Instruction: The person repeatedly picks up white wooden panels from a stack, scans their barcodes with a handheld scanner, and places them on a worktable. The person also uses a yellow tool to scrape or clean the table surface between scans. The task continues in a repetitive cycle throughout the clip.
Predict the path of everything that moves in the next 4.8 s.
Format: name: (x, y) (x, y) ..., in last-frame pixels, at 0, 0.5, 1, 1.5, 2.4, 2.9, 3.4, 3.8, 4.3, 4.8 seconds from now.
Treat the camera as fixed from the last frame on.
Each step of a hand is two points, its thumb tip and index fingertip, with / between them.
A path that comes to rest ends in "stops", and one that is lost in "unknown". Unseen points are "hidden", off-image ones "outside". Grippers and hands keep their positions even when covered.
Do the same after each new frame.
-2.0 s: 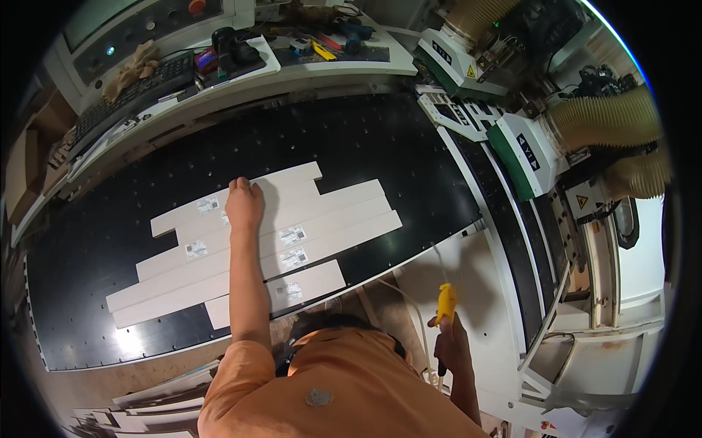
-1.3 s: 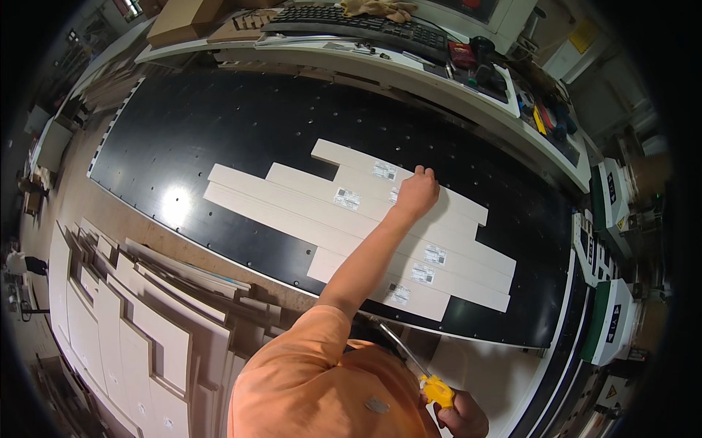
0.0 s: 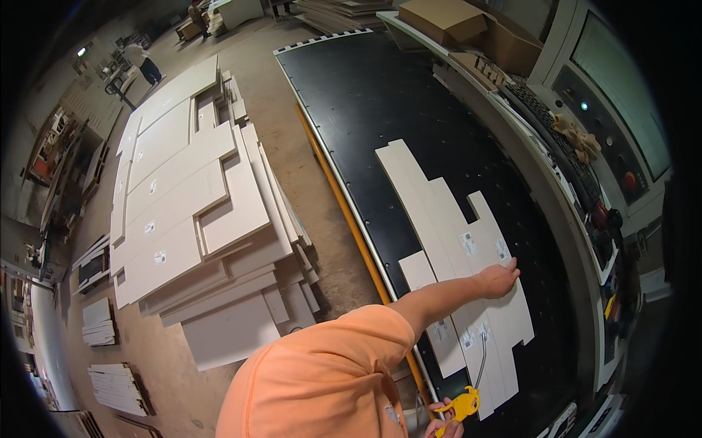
yellow air blow gun: (464, 405) (459, 412) (470, 413) (457, 429) outside outside outside (439, 437) (431, 420) (464, 423)
left hand: (509, 284)/(514, 273) (508, 283)/(512, 274) (509, 282)/(513, 270) (503, 275)/(504, 263) (503, 266)/(503, 254) (506, 267)/(504, 256) (503, 272)/(505, 258) stops
right hand: (463, 413)/(452, 402) (442, 427)/(442, 410) (463, 414)/(456, 405) (447, 429)/(440, 425) outside outside outside outside/(421, 435) (420, 431)/(414, 422) (457, 432)/(443, 423)

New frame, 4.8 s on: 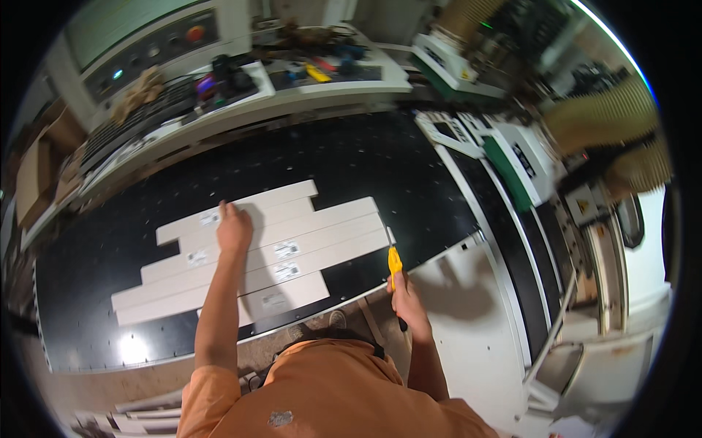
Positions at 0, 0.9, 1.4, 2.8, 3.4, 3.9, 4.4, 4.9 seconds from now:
yellow air blow gun: (394, 263) (461, 236) (410, 279) hidden hidden hidden hidden hidden
long white strip with three holes: hidden (453, 106) (453, 106) (291, 146) (267, 217) (288, 202) (303, 192) (297, 181)
short white labeled strip: (230, 211) (230, 211) (230, 211) (230, 211) (243, 206) (301, 159) (369, 113) (372, 108)
left hand: (242, 211)/(232, 206) (240, 212)/(228, 208) (236, 215)/(228, 212) (243, 224)/(233, 224) (234, 228)/(242, 234) (228, 242)/(236, 243) (222, 243)/(229, 250) (218, 246)/(230, 250)
right hand: (402, 272)/(391, 285) (458, 243)/(449, 250) (419, 264)/(417, 263) (308, 153)/(300, 141) (256, 224)/(243, 210) (330, 155)/(324, 144) (359, 116)/(370, 110) (379, 123)/(382, 123)

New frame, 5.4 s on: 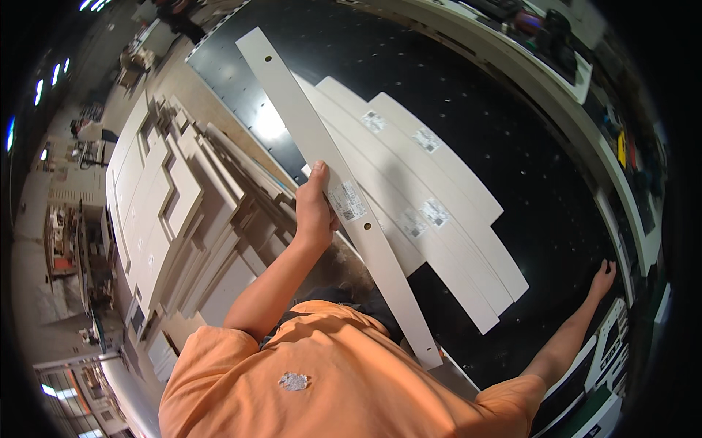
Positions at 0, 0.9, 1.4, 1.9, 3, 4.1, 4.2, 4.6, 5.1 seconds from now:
long white strip with three holes: (358, 214) (174, 410) (173, 428) outside outside outside outside outside outside
left hand: (317, 161)/(343, 184) (178, 406)/(183, 396) outside/(185, 431) outside outside outside outside outside outside
right hand: (606, 260)/(613, 260) (265, 372)/(255, 356) (208, 372)/(202, 367) (174, 390)/(171, 391) (182, 428)/(181, 430) outside outside outside outside

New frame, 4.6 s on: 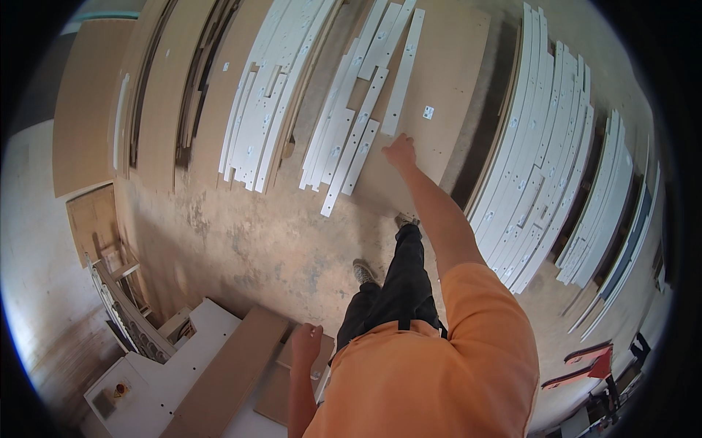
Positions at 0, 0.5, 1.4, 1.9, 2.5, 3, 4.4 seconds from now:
left hand: (320, 328)/(316, 331) (265, 329)/(266, 331) (420, 335)/(413, 331) (348, 429)/(353, 425) outside outside outside
right hand: (384, 148)/(400, 140) (413, 239)/(424, 232) (343, 364)/(337, 362) (333, 379)/(333, 378) (350, 399)/(349, 397) (352, 430)/(351, 427) (309, 432)/(304, 429)

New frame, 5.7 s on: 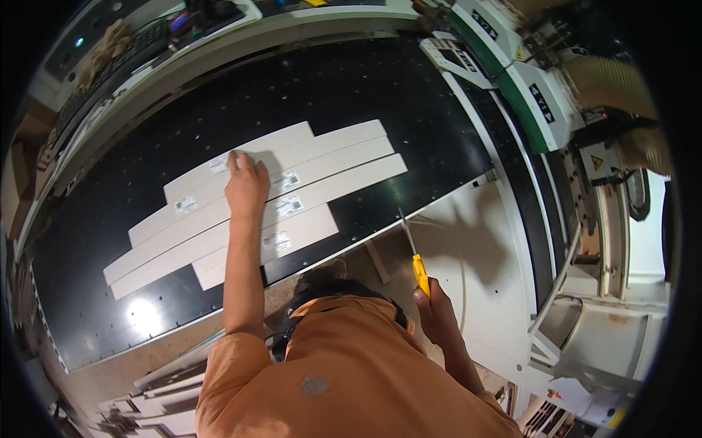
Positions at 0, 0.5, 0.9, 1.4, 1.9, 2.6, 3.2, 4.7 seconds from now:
yellow air blow gun: (420, 274) (418, 307) (408, 323) (424, 249) (507, 286) (475, 198) (449, 154) (358, 277)
left hand: (259, 163)/(246, 157) (262, 160)/(250, 153) (261, 157)/(250, 152) (246, 156)/(235, 150) (224, 149)/(214, 153) (217, 159)/(204, 160) (217, 167)/(210, 172) (227, 159)/(215, 160)
right hand: (419, 292)/(421, 288) (446, 309)/(427, 311) (435, 330)/(411, 319) (427, 258)/(416, 255) (490, 282)/(473, 282) (469, 208)/(452, 212) (434, 168)/(422, 179) (388, 251)/(376, 265)

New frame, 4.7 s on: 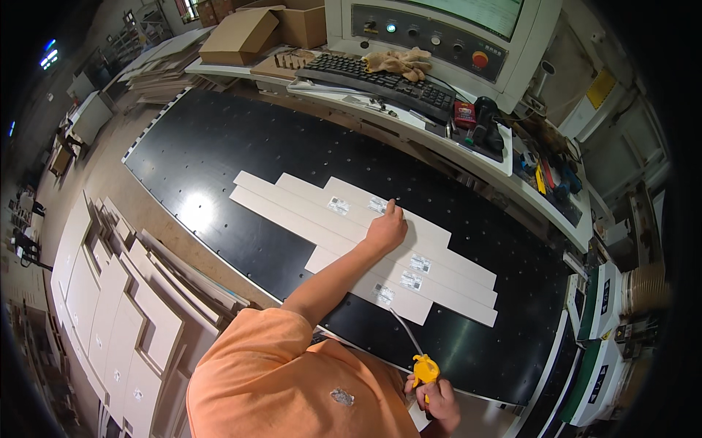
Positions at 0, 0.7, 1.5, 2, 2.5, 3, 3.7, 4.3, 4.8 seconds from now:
yellow air blow gun: (426, 370) (493, 369) (451, 367) (451, 338) (455, 326) (447, 349) (452, 355) (452, 322) (478, 322)
left hand: (404, 222)/(397, 213) (399, 220)/(393, 213) (403, 220)/(397, 212) (405, 223)/(403, 213) (408, 222)/(404, 210) (408, 222)/(405, 211) (411, 221)/(408, 212) (413, 209)/(406, 213) (412, 212)/(405, 218)
right hand: (431, 378)/(412, 379) (493, 374)/(477, 375) (459, 369)/(436, 374) (459, 345)/(439, 346) (457, 334)/(440, 338) (456, 357)/(434, 358) (466, 361)/(445, 344) (453, 331)/(439, 340) (479, 327)/(468, 331)

